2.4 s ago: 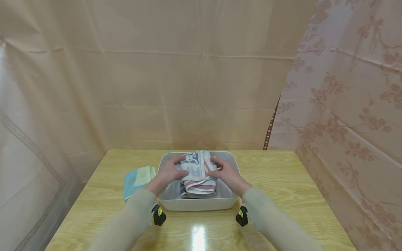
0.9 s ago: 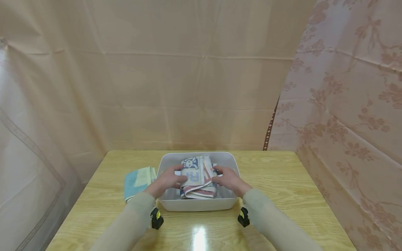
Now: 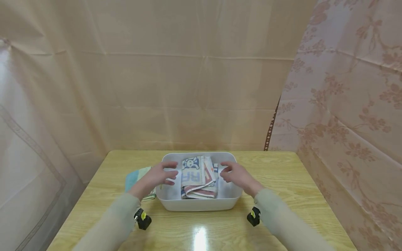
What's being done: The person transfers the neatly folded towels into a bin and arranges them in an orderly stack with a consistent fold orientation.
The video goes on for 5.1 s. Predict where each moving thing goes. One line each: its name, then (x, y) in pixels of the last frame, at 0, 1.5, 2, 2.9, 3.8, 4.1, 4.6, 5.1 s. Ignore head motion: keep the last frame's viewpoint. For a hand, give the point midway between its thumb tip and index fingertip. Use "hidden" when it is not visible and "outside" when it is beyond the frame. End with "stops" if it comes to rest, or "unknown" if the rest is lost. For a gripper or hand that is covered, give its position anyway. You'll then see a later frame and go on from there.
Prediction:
left hand: (178, 168) (139, 168) (133, 172) (126, 180) (127, 184) (129, 183) (129, 180) (135, 180)
right hand: (221, 169) (238, 174) stops

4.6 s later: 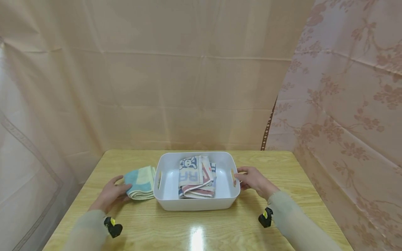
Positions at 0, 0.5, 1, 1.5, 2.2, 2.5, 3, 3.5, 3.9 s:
blue and yellow towel: (140, 183) (141, 182) (141, 181) (140, 177) (140, 154) (147, 148) (170, 149) (191, 154) (197, 158)
left hand: (126, 180) (133, 179) (131, 176) (130, 171) (129, 150) (136, 144) (158, 143) (179, 147) (186, 150)
right hand: (235, 174) (236, 174) (235, 174) (236, 174) (236, 174) (237, 165) (226, 156) (213, 155) (212, 153)

